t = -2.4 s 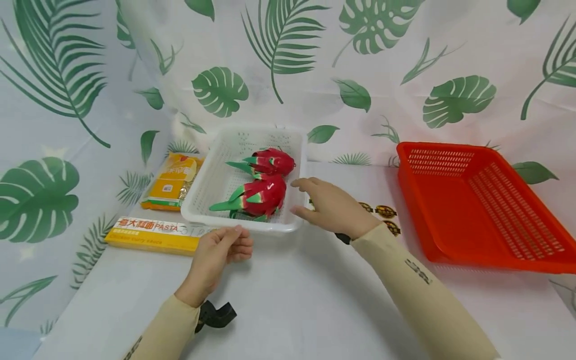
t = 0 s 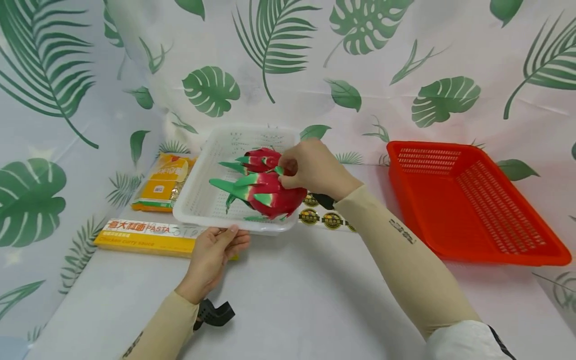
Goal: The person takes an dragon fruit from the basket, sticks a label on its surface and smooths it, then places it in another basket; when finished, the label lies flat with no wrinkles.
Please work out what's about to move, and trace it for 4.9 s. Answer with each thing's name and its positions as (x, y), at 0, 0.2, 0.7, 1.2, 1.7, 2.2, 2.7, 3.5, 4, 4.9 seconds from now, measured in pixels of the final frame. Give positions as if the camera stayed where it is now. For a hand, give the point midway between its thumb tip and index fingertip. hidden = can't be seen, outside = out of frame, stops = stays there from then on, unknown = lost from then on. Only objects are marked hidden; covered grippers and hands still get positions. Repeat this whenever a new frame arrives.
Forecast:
red dragon fruit: (275, 194) (286, 200) (324, 238) (356, 292) (377, 302) stops
sheet of gold labels: (343, 213) (343, 213) (343, 213) (343, 213) (343, 213) (343, 213) (343, 213) (343, 213) (347, 214) (360, 218)
round gold and black label: (312, 199) (312, 199) (312, 199) (312, 199) (312, 199) (312, 199) (312, 199) (312, 199) (312, 199) (324, 205)
left hand: (249, 227) (248, 227) (247, 227) (247, 227) (247, 228) (247, 228) (274, 237) (318, 225) (323, 207) (325, 209)
right hand: (291, 178) (304, 183) (344, 221) (374, 274) (391, 285) (387, 281) (384, 275) (389, 273) (390, 270) (384, 288)

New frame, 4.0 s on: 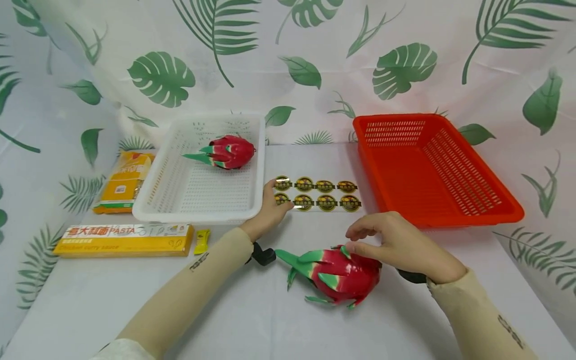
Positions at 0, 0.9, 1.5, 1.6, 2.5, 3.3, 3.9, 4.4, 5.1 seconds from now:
sheet of gold labels: (315, 194) (329, 197) (332, 198) (331, 198) (329, 203) (329, 204) stops
round gold and black label: (282, 183) (293, 188) (297, 191) (297, 191) (297, 190) (296, 194) (311, 195) (329, 222) (346, 259)
left hand: (293, 190) (295, 192) (296, 192) (296, 192) (299, 195) (296, 195) (296, 198) (309, 219) (345, 260)
right hand: (355, 244) (350, 262) (333, 229) (327, 218) (310, 189) (311, 188) (326, 191) (343, 216) (365, 251)

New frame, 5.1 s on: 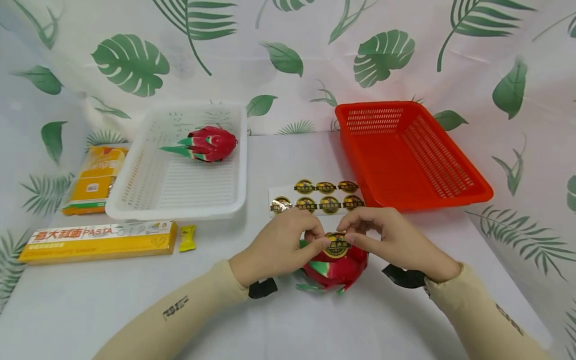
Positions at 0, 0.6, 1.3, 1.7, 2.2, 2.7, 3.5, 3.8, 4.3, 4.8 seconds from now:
round gold and black label: (336, 245) (353, 265) stops
left hand: (334, 245) (346, 269) (344, 260) (347, 267) (346, 268) (334, 260) (337, 256) (337, 259) stops
right hand: (353, 236) (369, 257) (366, 253) (369, 257) (370, 258) (371, 254) (430, 214) (450, 209) stops

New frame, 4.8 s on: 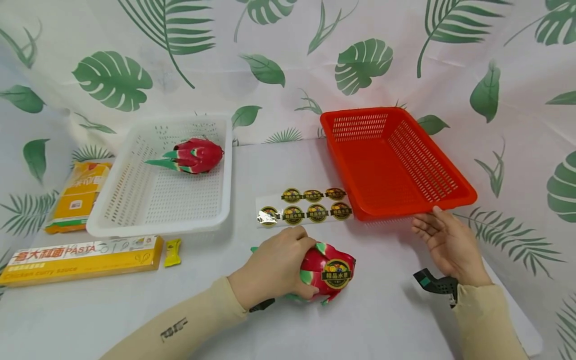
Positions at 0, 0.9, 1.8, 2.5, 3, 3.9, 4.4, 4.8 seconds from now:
red dragon fruit: (320, 271) (331, 205) (369, 161) (392, 142) (383, 150) (381, 151) stops
round gold and black label: (337, 273) (350, 199) (391, 152) (413, 137) (399, 146) stops
left hand: (326, 269) (341, 200) (381, 154) (407, 139) (397, 149) (393, 149) (396, 138) (393, 151)
right hand: (436, 210) (435, 212) (435, 210) (437, 211) (439, 213) (438, 214) (431, 206) (421, 207)

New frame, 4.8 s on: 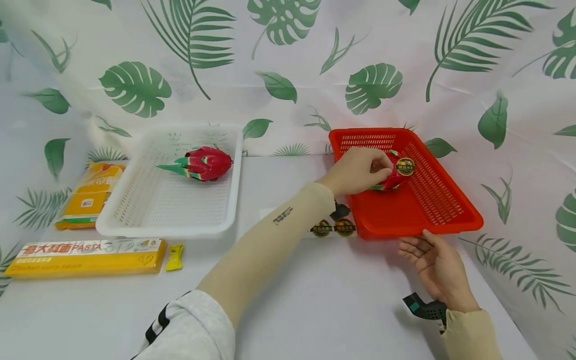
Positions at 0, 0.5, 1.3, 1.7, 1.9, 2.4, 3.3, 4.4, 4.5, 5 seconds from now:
red dragon fruit: (207, 163) (207, 163) (207, 163) (207, 163) (207, 163) (207, 163) (206, 164) (200, 156) (200, 153) (216, 151)
left hand: (400, 172) (346, 207) (231, 239) (206, 236) stops
right hand: (426, 230) (403, 231) (346, 229) (316, 212) (295, 200) (253, 164) (212, 157) (205, 152) (204, 150) (219, 147)

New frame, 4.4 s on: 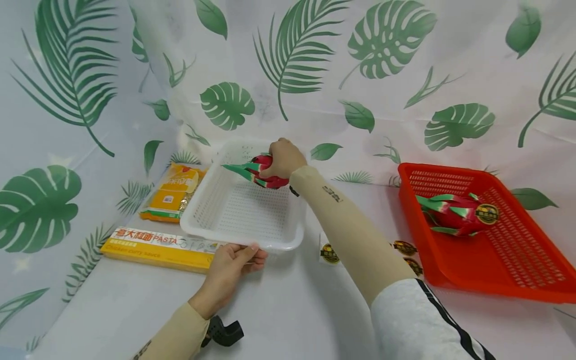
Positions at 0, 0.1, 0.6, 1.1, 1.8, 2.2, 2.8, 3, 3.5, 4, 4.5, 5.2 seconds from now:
red dragon fruit: (270, 171) (272, 169) (290, 170) (313, 191) (350, 249) (363, 290) (375, 329) (379, 336) (380, 337) (382, 340) stops
left hand: (271, 247) (270, 247) (270, 247) (270, 247) (270, 248) (269, 248) (271, 248) (271, 247) (272, 248) (275, 250) (306, 265) (330, 252)
right hand: (276, 168) (277, 167) (295, 167) (320, 190) (362, 250) (374, 291) (387, 329) (390, 337) (388, 340) (388, 333) (388, 325) (398, 303)

